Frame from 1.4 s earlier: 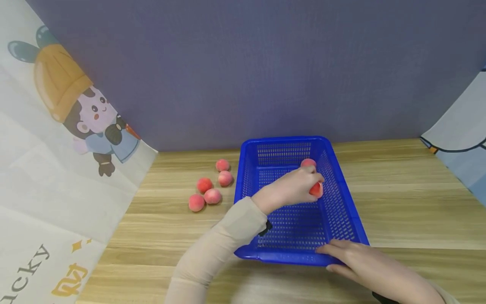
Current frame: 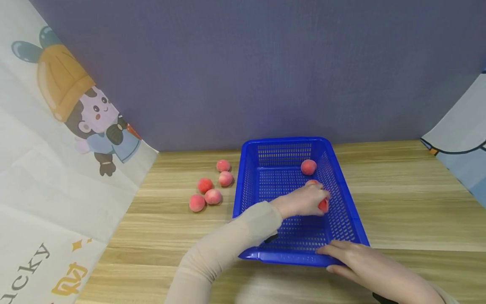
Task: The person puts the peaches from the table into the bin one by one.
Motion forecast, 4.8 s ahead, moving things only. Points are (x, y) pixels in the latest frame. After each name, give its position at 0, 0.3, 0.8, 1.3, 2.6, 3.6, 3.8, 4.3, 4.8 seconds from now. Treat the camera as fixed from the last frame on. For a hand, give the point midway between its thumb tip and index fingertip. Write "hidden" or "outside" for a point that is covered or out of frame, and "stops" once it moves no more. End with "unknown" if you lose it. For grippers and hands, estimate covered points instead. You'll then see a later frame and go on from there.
red peach: (322, 205) (321, 208) (320, 211) (322, 213) (322, 216) (322, 221) stops
left hand: (328, 209) (327, 212) (328, 215) (329, 216) (331, 217) (327, 210) (321, 208) (307, 202) (285, 197)

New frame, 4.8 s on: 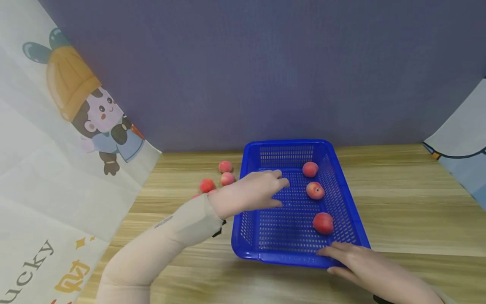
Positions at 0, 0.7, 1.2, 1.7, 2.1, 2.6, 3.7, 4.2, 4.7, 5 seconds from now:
coral pink peach: (199, 203) (199, 203) (199, 203) (199, 203) (199, 203) (199, 202) (201, 202) (198, 200) (196, 190) (202, 183)
left hand: (286, 199) (249, 182) (223, 185) (209, 195) (205, 201) (203, 202) (206, 205) (202, 201) (199, 191) (207, 187)

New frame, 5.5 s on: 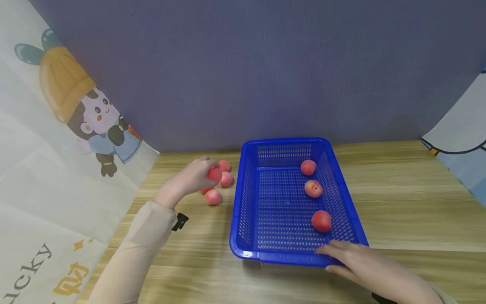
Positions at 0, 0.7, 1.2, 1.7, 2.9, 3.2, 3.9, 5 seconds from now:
coral pink peach: (214, 174) (243, 168) (278, 176) (302, 189) (335, 211) (337, 218) (339, 222) (332, 226)
left hand: (218, 178) (249, 169) (284, 179) (309, 192) (342, 219) (342, 228) (345, 234) (338, 235)
right hand: (323, 264) (324, 264) (324, 264) (325, 264) (332, 247) stops

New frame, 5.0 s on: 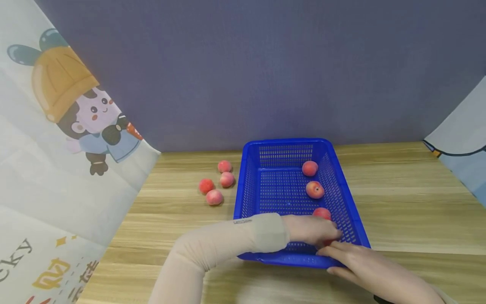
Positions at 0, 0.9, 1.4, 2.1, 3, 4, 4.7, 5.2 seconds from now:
left hand: (333, 251) (333, 250) (331, 243) (311, 220) (268, 188) (232, 183) (221, 191) (221, 194)

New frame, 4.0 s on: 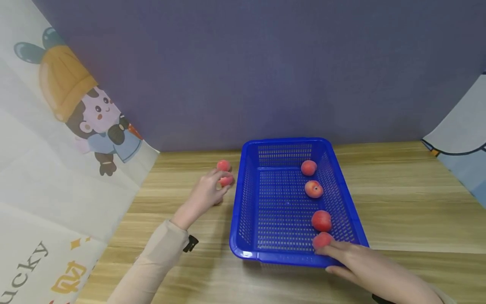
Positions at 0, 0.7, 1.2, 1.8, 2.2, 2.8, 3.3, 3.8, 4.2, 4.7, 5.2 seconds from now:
pale pink peach: (218, 200) (218, 200) (215, 197) (215, 197) (216, 197) (217, 195) (218, 184) (223, 176) (230, 169) (243, 163) (260, 159)
left hand: (231, 182) (220, 191) (220, 193) (220, 196) (221, 196) (220, 195) (222, 185) (230, 177) (234, 171) (247, 164) (263, 160)

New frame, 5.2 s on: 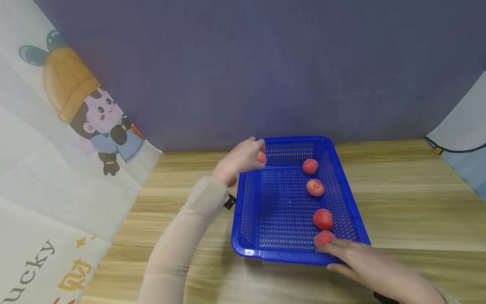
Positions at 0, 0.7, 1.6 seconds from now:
pale pink peach: (260, 157) (284, 152) (286, 153)
left hand: (264, 159) (290, 152) (291, 151)
right hand: (325, 262) (326, 261) (329, 251)

